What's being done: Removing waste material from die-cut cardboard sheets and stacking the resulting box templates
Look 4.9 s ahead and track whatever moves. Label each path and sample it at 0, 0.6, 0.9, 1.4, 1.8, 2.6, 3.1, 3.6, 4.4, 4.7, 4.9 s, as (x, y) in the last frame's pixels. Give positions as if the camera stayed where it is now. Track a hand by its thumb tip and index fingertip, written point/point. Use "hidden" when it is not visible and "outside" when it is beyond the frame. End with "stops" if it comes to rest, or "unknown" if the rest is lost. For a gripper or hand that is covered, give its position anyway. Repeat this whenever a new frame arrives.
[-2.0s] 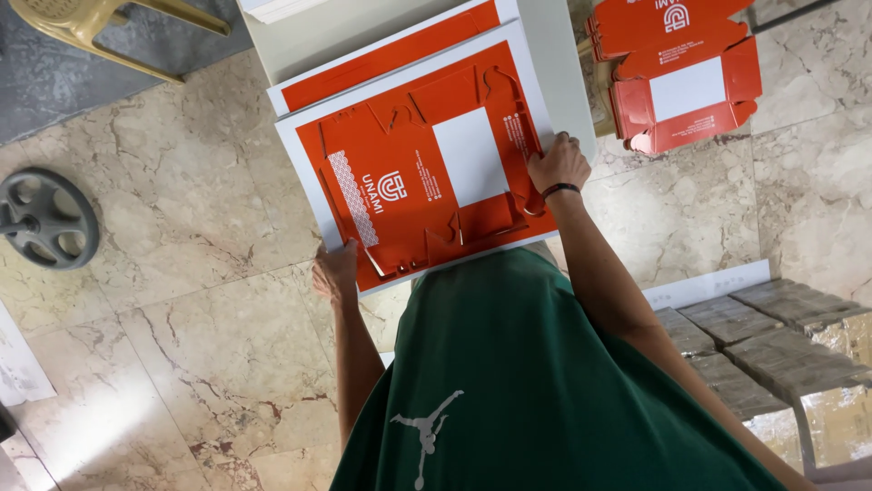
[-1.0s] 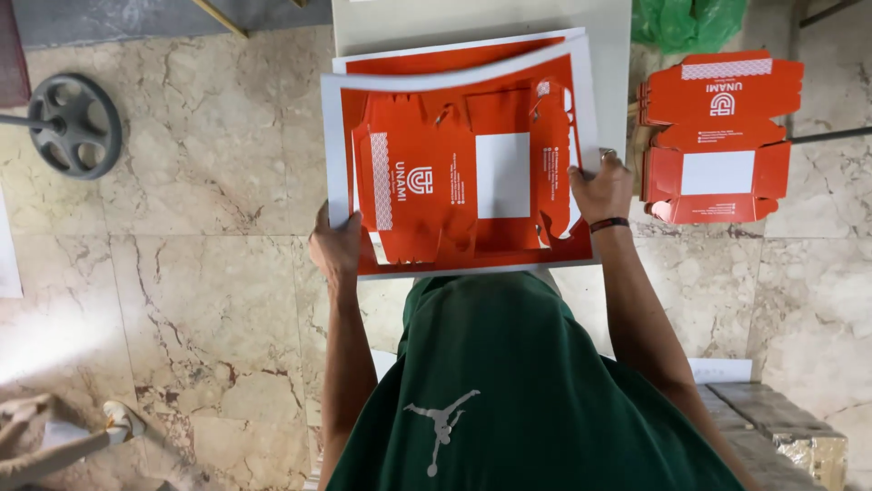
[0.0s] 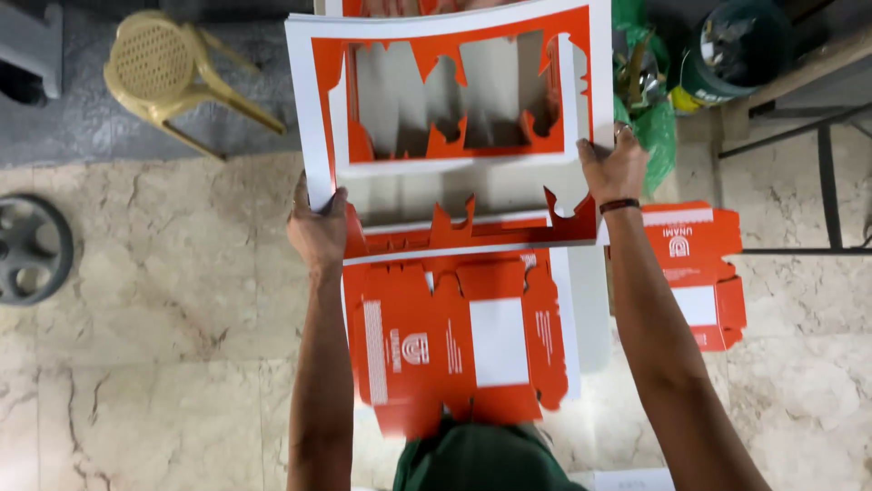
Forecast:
orange and white cardboard waste frame: (456, 136) (451, 63) (450, 72) (449, 70) (435, 65) stops
orange UNAMI box templates: (456, 344) (456, 344) (456, 344) (456, 344) (456, 344) (459, 345) (448, 354) (473, 338) (727, 302) (725, 281) (718, 268)
left hand: (341, 188)/(303, 171) (369, 93)/(320, 66) (374, 172)/(375, 154) (378, 172)/(379, 160) (380, 258)/(337, 225) (368, 361)/(361, 343) (344, 360)/(339, 335) (362, 332)/(361, 305) (708, 208)/(726, 199) (717, 205)/(721, 174) (673, 225)/(671, 192)
right hand: (585, 143)/(611, 130) (558, 51)/(592, 24) (535, 158)/(548, 119) (548, 158)/(545, 129) (569, 268)/(582, 250) (544, 314)/(543, 307) (526, 348)/(529, 339) (551, 365)/(554, 367) (761, 396)/(756, 396) (754, 362)/(739, 369) (692, 358)/(676, 374)

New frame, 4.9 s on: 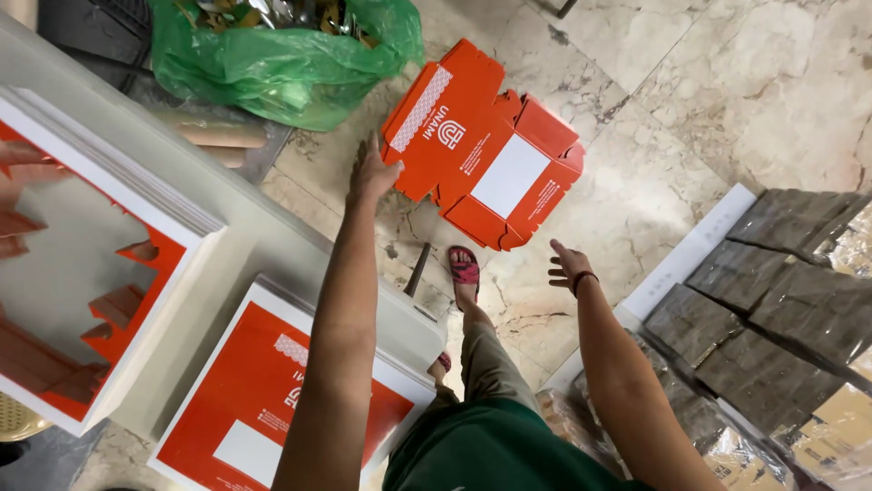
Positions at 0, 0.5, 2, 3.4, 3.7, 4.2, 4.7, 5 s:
orange UNAMI box templates: (482, 150) (478, 146) (455, 195) stops
orange and white cardboard waste frame: (286, 409) (286, 409) (283, 410) (277, 425) (284, 415) (281, 415) (283, 412) (274, 436)
orange UNAMI box templates: (279, 412) (279, 412) (279, 415) (275, 432) (283, 421) (281, 421) (283, 418) (274, 443)
left hand: (402, 163)/(372, 131) (405, 168)/(378, 162) outside outside outside outside outside outside
right hand: (550, 237)/(561, 249) (521, 206)/(535, 211) (397, 399)/(409, 383) (396, 399)/(418, 382) (398, 400)/(419, 382) (394, 406)/(419, 390) (401, 407)/(421, 385) (408, 396)/(419, 384)

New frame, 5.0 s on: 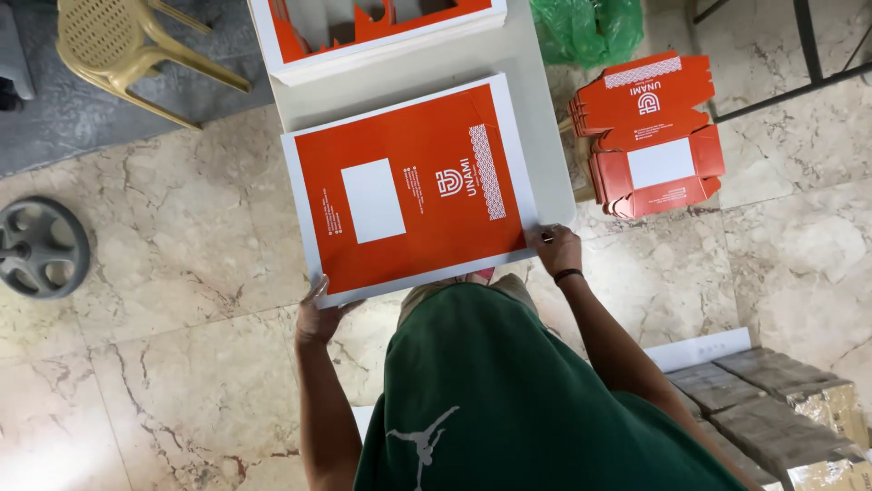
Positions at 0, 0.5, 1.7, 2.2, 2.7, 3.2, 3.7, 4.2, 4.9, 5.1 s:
orange and white cardboard waste frame: (411, 188) (404, 189) (396, 215) (399, 210) (402, 215) (401, 211) (396, 209) (409, 214) stops
orange UNAMI box templates: (411, 191) (407, 191) (400, 218) (401, 214) (403, 218) (401, 213) (398, 211) (409, 214) stops
left hand: (322, 265)/(335, 258) (310, 303)/(311, 297) (498, 237)/(441, 188) (474, 235)/(455, 171) (463, 236)/(458, 168) (462, 234)/(456, 161) (419, 250)/(453, 227) (404, 289)/(458, 263) (444, 271)/(475, 228) (440, 264)/(475, 228)
right hand: (530, 233)/(539, 233) (543, 237)/(517, 263) (507, 256)/(514, 275) (514, 207)/(512, 221) (455, 116)/(481, 126) (465, 100)/(488, 124) (566, 277)/(551, 279) (437, 279)/(436, 295) (465, 270)/(461, 290) (458, 270)/(453, 303)

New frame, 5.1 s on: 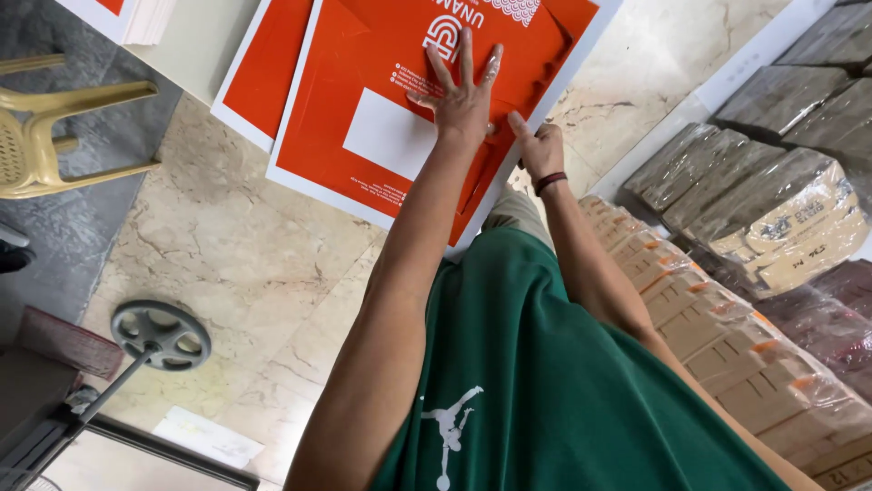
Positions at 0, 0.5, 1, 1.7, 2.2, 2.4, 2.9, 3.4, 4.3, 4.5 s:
orange and white cardboard waste frame: (420, 85) (421, 84) (426, 85) (425, 79) (418, 84) (415, 82) (433, 76) (474, 95) (409, 89) (410, 92)
orange UNAMI box templates: (420, 85) (421, 84) (426, 85) (425, 76) (418, 81) (415, 80) (431, 76) (476, 99) (422, 89) (420, 92)
left hand: (483, 120)/(498, 44) (455, 114)/(488, 61) (441, 218)/(440, 142) (422, 188)/(443, 125) (404, 187)/(407, 114) (422, 186)/(410, 111) (345, 88)/(298, 64) (387, 134)/(378, 111) (509, 138)/(514, 150) (547, 176)/(547, 155)
right hand: (510, 112)/(527, 153) (517, 115)/(530, 139) (444, 205)/(455, 202) (469, 193)/(465, 185) (442, 219)/(449, 204) (441, 227)/(441, 207) (472, 158)/(485, 159) (583, 157)/(598, 153) outside (572, 12)/(577, 34)

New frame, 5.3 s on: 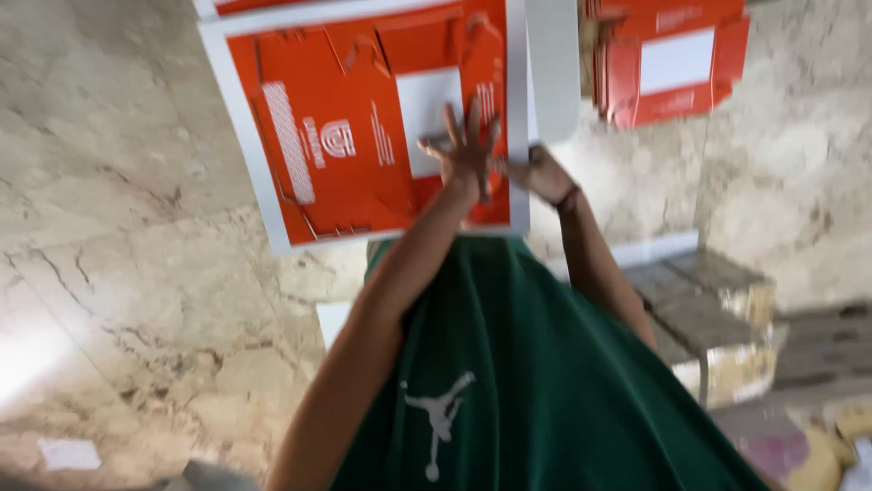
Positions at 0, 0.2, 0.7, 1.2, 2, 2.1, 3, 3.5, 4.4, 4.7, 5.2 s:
orange and white cardboard waste frame: (379, 125) (380, 120) (380, 119) (386, 120) (396, 129) (393, 134) (393, 125) (394, 123) (396, 119) (398, 125) (390, 111)
orange UNAMI box templates: (383, 130) (382, 127) (390, 122) (398, 121) (404, 131) (401, 135) (407, 127) stops
left hand: (480, 197)/(498, 121) (475, 161)/(484, 123) (406, 191)/(407, 152) (400, 196)/(407, 136) (408, 193)/(421, 133) (399, 183)/(422, 133) (396, 186)/(391, 117) (405, 180)/(392, 126) (306, 227)/(310, 229) (311, 199)/(270, 207) (294, 179)/(255, 167)
right hand: (503, 163)/(506, 172) (498, 158)/(509, 167) (575, 158)/(559, 171) (429, 231)/(426, 231) (427, 210)/(425, 203) (432, 219)/(431, 200) (411, 199)/(409, 203) (418, 206)/(423, 207) (523, 159)/(545, 141) (516, 156)/(547, 137) (508, 130)/(540, 118)

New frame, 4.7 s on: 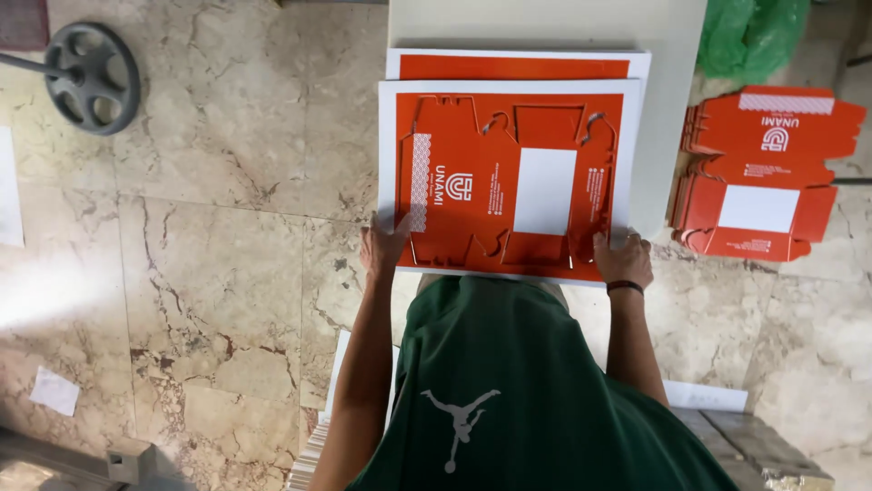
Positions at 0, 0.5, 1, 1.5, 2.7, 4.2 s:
orange and white cardboard waste frame: (504, 181) (502, 170) (502, 171) (510, 162) outside outside
left hand: (412, 216)/(373, 213) (402, 198)/(374, 179) (407, 189)/(374, 166) (406, 187)/(372, 166) outside (416, 154)/(371, 132)
right hand: (598, 239)/(629, 233) (600, 213)/(630, 213) (608, 197)/(631, 195) (626, 186)/(656, 173) outside (593, 194)/(618, 177)

